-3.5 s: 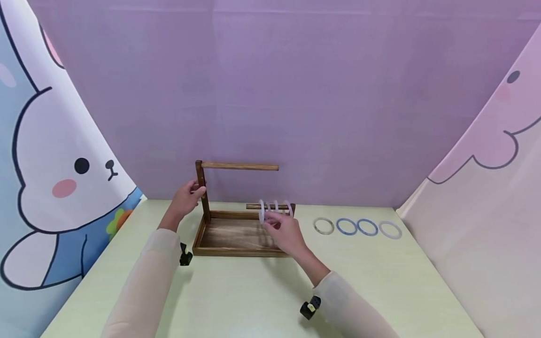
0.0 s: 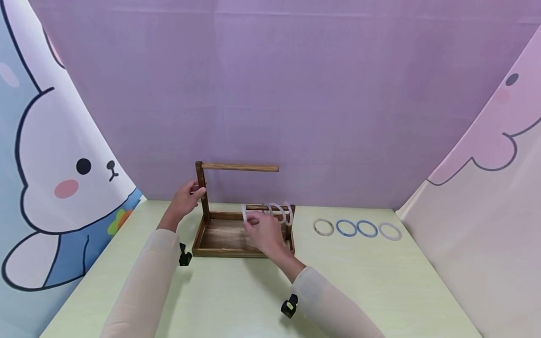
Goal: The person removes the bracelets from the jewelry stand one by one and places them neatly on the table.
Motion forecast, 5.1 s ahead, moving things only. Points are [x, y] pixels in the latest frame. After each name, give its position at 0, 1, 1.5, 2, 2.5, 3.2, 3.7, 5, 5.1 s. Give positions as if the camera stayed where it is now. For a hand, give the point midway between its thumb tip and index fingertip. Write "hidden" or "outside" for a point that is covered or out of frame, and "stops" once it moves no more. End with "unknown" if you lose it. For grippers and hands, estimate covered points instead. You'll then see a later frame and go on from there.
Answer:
white bangle bracelet: [245, 215] [259, 229] [268, 238] [282, 243] [301, 244] [321, 248] [325, 248] stops
right hand: [242, 221] [251, 236] [261, 247] [274, 252] [293, 250] [313, 251] [317, 254] [320, 257] [320, 257]

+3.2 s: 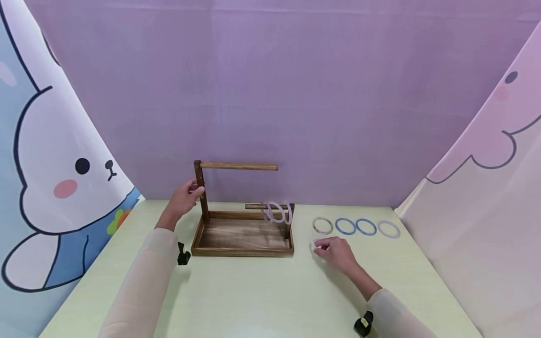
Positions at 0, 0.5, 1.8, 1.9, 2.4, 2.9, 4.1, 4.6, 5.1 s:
right hand: [313, 250] [316, 253] [320, 256] [320, 256] [316, 251] [305, 244] [274, 224] [266, 221] [263, 219]

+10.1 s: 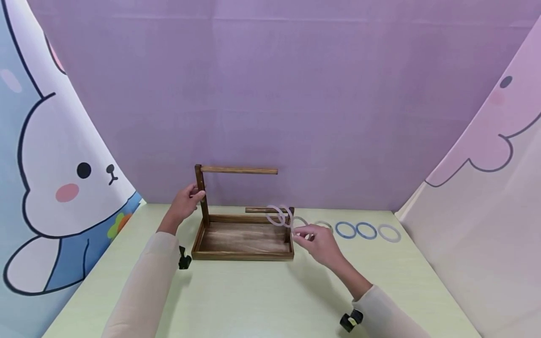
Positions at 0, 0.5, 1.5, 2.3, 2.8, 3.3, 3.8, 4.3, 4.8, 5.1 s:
translucent gray-brown bangle bracelet: [300, 227] [322, 232] [349, 246] [351, 251] stops
right hand: [291, 238] [314, 241] [340, 251] [343, 255] [344, 258] [345, 260] [345, 260] [338, 245] [317, 235] [307, 232]

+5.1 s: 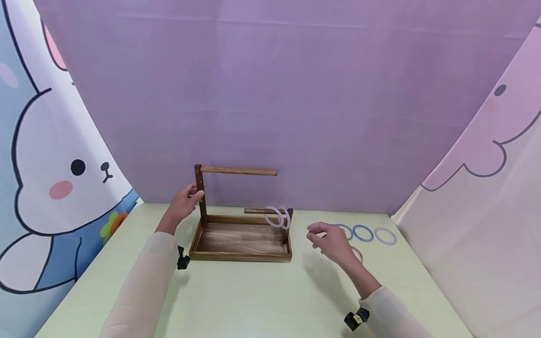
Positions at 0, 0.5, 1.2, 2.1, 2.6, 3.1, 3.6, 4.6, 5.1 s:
right hand: [306, 234] [288, 229] [280, 225] [276, 225] [273, 225] [267, 224] [269, 221] [267, 219] [265, 218]

